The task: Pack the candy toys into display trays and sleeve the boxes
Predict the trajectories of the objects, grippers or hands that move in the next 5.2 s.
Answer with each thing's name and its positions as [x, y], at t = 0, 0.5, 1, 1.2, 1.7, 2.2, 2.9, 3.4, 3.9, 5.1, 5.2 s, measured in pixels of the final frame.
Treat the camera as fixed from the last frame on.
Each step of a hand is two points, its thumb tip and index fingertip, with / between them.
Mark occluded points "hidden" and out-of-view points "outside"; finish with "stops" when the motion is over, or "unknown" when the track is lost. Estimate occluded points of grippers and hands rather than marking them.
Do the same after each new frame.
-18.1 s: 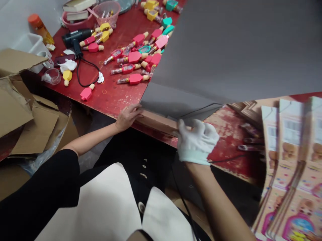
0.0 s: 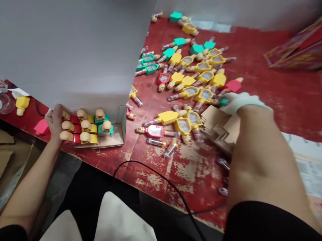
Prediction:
cardboard display tray with tall back panel: [91, 94] [87, 99] [98, 104] [100, 107] [91, 104] [93, 95] [79, 104] [84, 93] [59, 94] [59, 101] [59, 101]
green candy toy: [223, 102] [180, 121] [117, 150] [108, 152] [101, 139] [84, 139] stops
red candy toy: [156, 131] [156, 131] [156, 131] [156, 131] [156, 131] [153, 133] [253, 190] [181, 151] [171, 159] [156, 156] [156, 156]
left hand: [58, 103]/[65, 121] [58, 107]/[63, 121] [68, 106]/[72, 117] [70, 107]/[73, 118] [60, 113]/[69, 119] [56, 109]/[62, 119] [99, 180]/[99, 177] [98, 142]/[107, 132] [75, 151]/[77, 133] [49, 161]/[27, 141] [50, 165]/[27, 148]

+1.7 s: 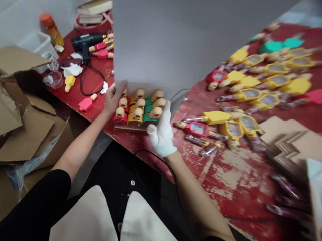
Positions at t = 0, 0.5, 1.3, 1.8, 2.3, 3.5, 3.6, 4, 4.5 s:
cardboard display tray with tall back panel: [148, 80] [151, 72] [174, 65] [152, 65] [137, 60] [136, 66] stops
green candy toy: [150, 117] [131, 115] stops
red candy toy: [198, 129] [197, 126] outside [241, 147] [215, 156] [199, 149] stops
yellow candy toy: [216, 118] [216, 118] [216, 118] [216, 118] [216, 118] [216, 118] [216, 118] [215, 112] [209, 148]
left hand: [125, 82]/[122, 94] [120, 78]/[113, 93] [157, 149]/[173, 141] [151, 118]/[162, 110] [127, 122]/[145, 101] [108, 124]/[103, 98] [108, 128]/[103, 105] [125, 143]/[131, 127] [177, 155]/[189, 138]
right hand: [151, 127]/[171, 105] [181, 136]/[184, 129] outside [276, 146]/[247, 144] [230, 151]/[226, 157] [226, 152]/[246, 140] [233, 154]/[248, 144] [221, 121]/[226, 106] [210, 152]/[210, 140]

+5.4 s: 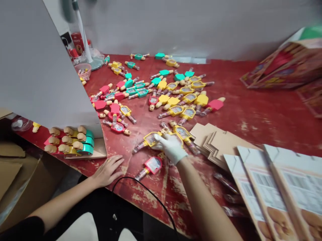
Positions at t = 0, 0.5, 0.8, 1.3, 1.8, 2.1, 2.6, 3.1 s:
cardboard display tray with tall back panel: [68, 117] [68, 117] [78, 123] [75, 124] [74, 125] [72, 124] [76, 121] [84, 120]
yellow candy toy: [151, 139] [146, 141] [100, 145] [100, 141] [100, 138] [100, 133] stops
left hand: [122, 172]/[124, 159] [105, 175]/[109, 166] [105, 168]/[109, 157] [102, 168]/[106, 157] [102, 170]/[105, 158] [102, 170]/[105, 158] [101, 168]/[104, 156] [108, 167]/[113, 156]
right hand: [153, 134]/[160, 137] [137, 146]/[142, 142] [98, 149]/[102, 141] [98, 147]/[103, 143] [104, 141]/[103, 129] [102, 140]/[103, 129] [124, 131]/[127, 120] unknown

